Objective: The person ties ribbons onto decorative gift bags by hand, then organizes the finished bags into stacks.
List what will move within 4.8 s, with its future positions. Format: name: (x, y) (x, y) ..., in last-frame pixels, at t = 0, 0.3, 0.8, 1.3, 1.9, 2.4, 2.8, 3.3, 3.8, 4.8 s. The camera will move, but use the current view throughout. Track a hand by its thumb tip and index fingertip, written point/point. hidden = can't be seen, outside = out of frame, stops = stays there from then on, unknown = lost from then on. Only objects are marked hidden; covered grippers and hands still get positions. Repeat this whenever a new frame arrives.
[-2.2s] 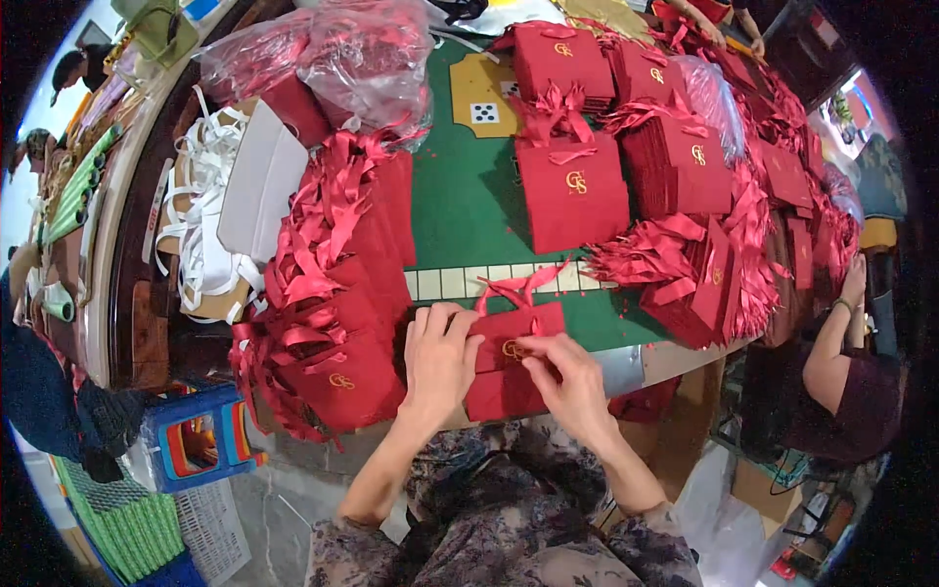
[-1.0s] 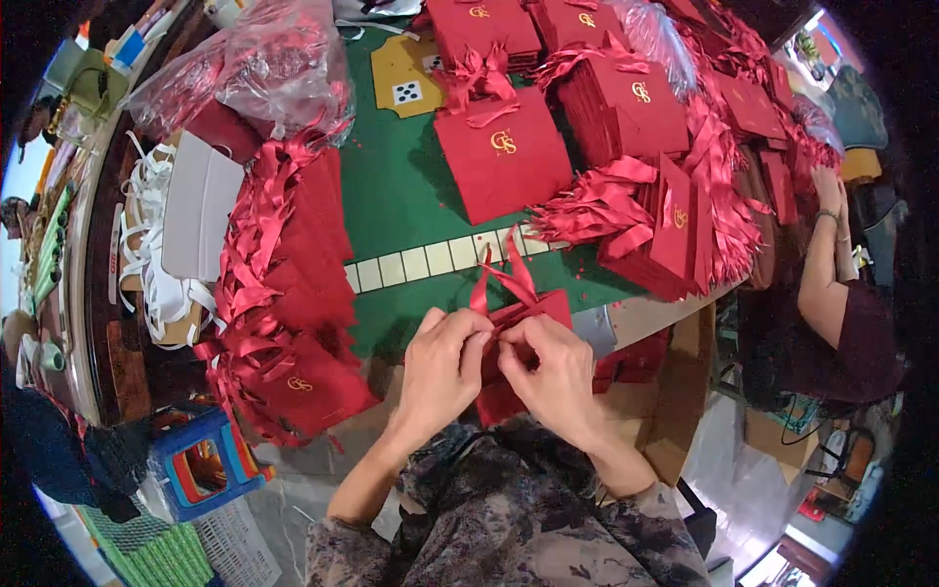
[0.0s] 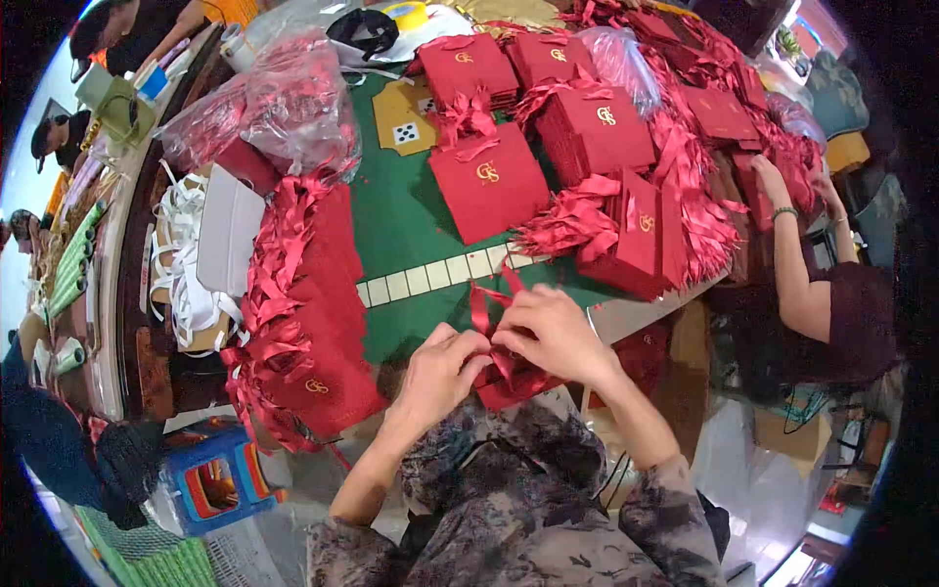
red gift bag with ribbon handles: (511, 370) (503, 375) (504, 378) (503, 390) (503, 383) (493, 363) (482, 360) (439, 175) (471, 186) hidden
stack of red gift bags: (490, 182) (490, 182) (490, 182) (490, 182) (490, 182) (490, 182) (490, 182) (490, 182) (475, 212) (447, 258)
left hand: (485, 361)/(483, 346) (483, 358)/(486, 349) (472, 342)/(469, 331) (483, 327)/(469, 306) (487, 309)/(483, 301) (491, 372)/(457, 321) (473, 369)/(448, 321) (427, 188)/(399, 158) (460, 198)/(432, 183) (416, 275)/(416, 247)
right hand: (511, 326)/(517, 320) (494, 342)/(496, 340) (509, 282)/(513, 284) (496, 314)/(503, 305) (497, 302)/(500, 302) (508, 263)/(513, 266) (494, 232)/(497, 226) (519, 266)/(519, 247) (492, 179)/(533, 156) (469, 274)/(503, 227)

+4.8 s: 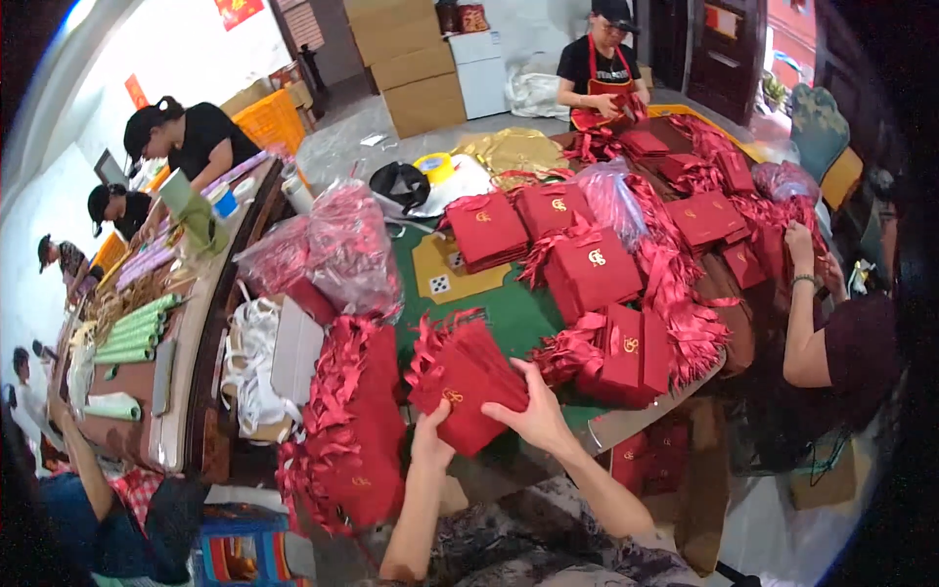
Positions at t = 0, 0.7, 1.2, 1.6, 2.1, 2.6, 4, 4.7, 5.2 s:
stack of red gift bags: (469, 387) (488, 451) (505, 450) (497, 450) (506, 451) (508, 454) (511, 453) (488, 462) (491, 456)
left hand: (445, 401)/(446, 379) (450, 435)/(434, 406) (470, 441)/(474, 413) (435, 460)/(431, 436) (461, 443)/(469, 402) (512, 476)/(473, 425) (514, 478)/(474, 425) (507, 477)/(471, 425) (348, 478)/(314, 470)
right hand: (485, 400)/(512, 362) (540, 467)/(546, 430) (537, 456)/(565, 417) (524, 466)/(546, 430) (517, 465)/(548, 432) (525, 476)/(559, 434) (539, 472)/(564, 437) (543, 466)/(545, 448) (539, 469)/(541, 450)

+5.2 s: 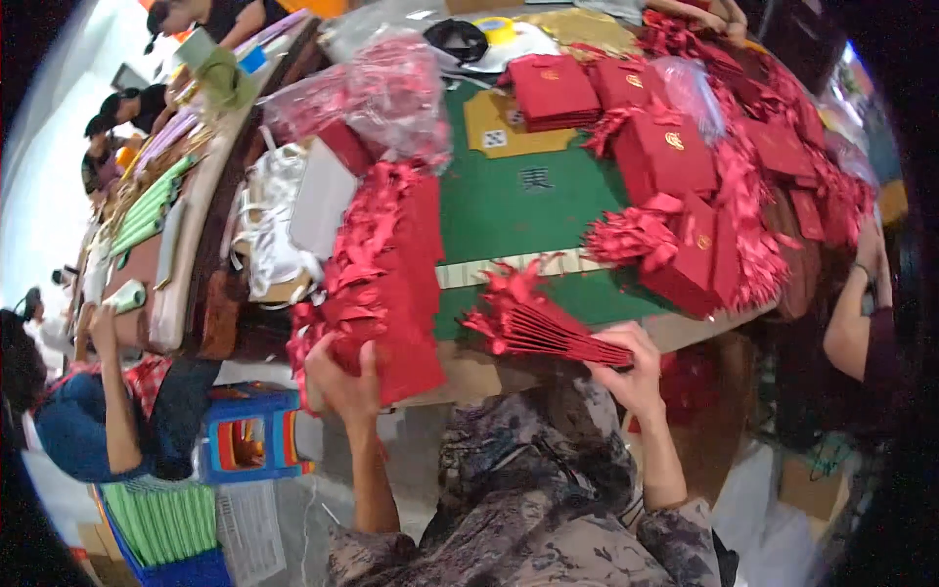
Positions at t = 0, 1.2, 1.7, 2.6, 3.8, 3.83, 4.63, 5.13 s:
stack of red gift bags: (555, 332) (515, 336) (556, 330) (553, 345) (575, 307) stops
red gift bag with ribbon handles: (393, 360) (504, 390) (537, 373) (537, 366) hidden hidden hidden hidden
left hand: (373, 347)/(336, 335) (510, 382)/(479, 368) (554, 378)/(504, 342) (548, 369)/(487, 325) (543, 294)/(521, 279) (545, 294)/(522, 280) (553, 303)/(497, 278) (438, 351)/(386, 340)
right hand: (591, 363)/(598, 340) (549, 379)/(556, 356) (582, 380)/(591, 352) (559, 401)/(582, 356) (621, 319)/(616, 308) (620, 325)/(616, 314) (605, 346)/(637, 312) (529, 388)/(536, 360)

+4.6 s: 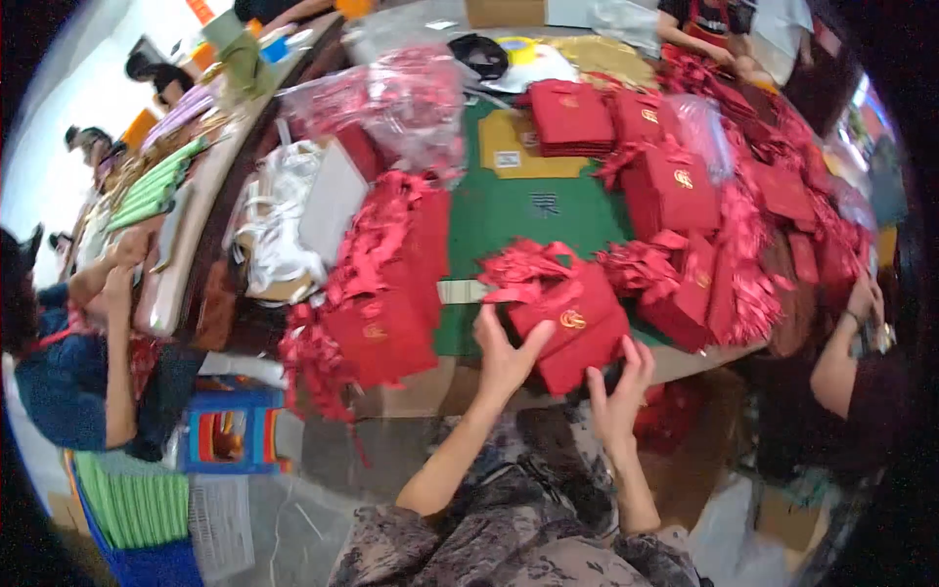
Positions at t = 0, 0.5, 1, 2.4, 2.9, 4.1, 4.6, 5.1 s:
bunch of red gift bags: (381, 336) (381, 336) (380, 332) (379, 319) (376, 318) (365, 315) (371, 318) (373, 316)
left hand: (546, 326)/(491, 297) (429, 366)/(377, 351) (369, 348)/(326, 338) (343, 315)/(334, 314) (338, 316)/(344, 318) (329, 317)/(337, 309) (338, 311)/(342, 310) (338, 320)/(334, 314)
right hand: (594, 371)/(627, 339) (518, 408)/(527, 382) (414, 352)/(428, 320) (395, 352)/(427, 311) (385, 364)/(413, 313) (381, 378)/(394, 322) (388, 344)/(412, 301) (396, 334)/(411, 306)

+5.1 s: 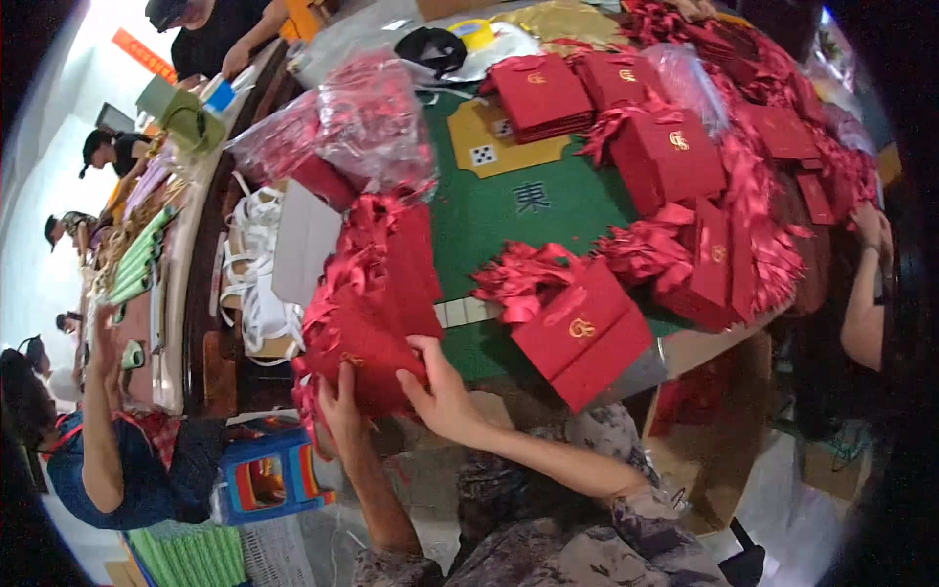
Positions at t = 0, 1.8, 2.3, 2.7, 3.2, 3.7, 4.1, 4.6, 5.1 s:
bunch of red gift bags: (374, 357) (529, 383) (568, 346) (567, 342) (597, 325) (549, 340) (464, 422) (475, 431) (488, 427)
left hand: (343, 364)/(339, 355) (491, 423)/(449, 376) (563, 365)/(509, 335) (566, 362)/(504, 337) (613, 359)/(547, 328) (545, 391)/(505, 364) (391, 464)/(393, 439) (414, 453)/(402, 399) (424, 457)/(425, 381)
right hand: (400, 373)/(410, 340) (581, 418)/(598, 367) (620, 354)/(636, 320) (617, 352)/(630, 315) (646, 342)/(648, 317) (580, 394)/(600, 338) (536, 440)/(511, 427) (541, 440)/(531, 420) (533, 445)/(540, 405)

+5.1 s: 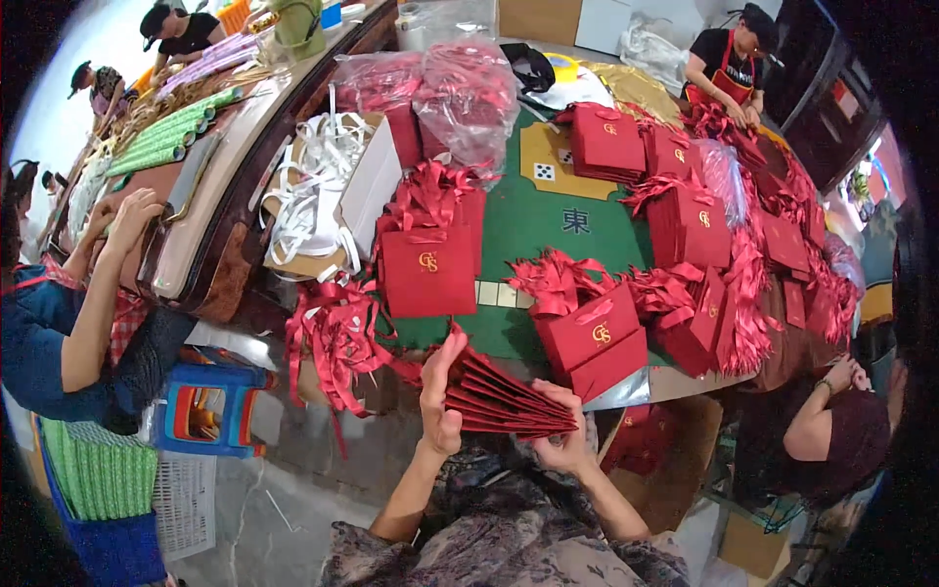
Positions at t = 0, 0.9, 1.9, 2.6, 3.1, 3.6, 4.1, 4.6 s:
bunch of red gift bags: (502, 399) (496, 401) (502, 401) (501, 404) (500, 401) (539, 389) (587, 346) (578, 340)
left hand: (449, 410)/(457, 341) (456, 404)/(460, 389) (448, 389)/(454, 342) (454, 398)/(455, 342) (496, 441)/(463, 343) (539, 380)/(518, 320) (621, 336)/(599, 282) (605, 326)/(581, 274)
right hand: (527, 432)/(547, 393) (523, 433)/(540, 396) (517, 437)/(537, 396) (519, 438)/(539, 393) (518, 427)/(536, 399) (539, 423)/(548, 399) (592, 379)/(615, 359) (588, 368)/(615, 379)

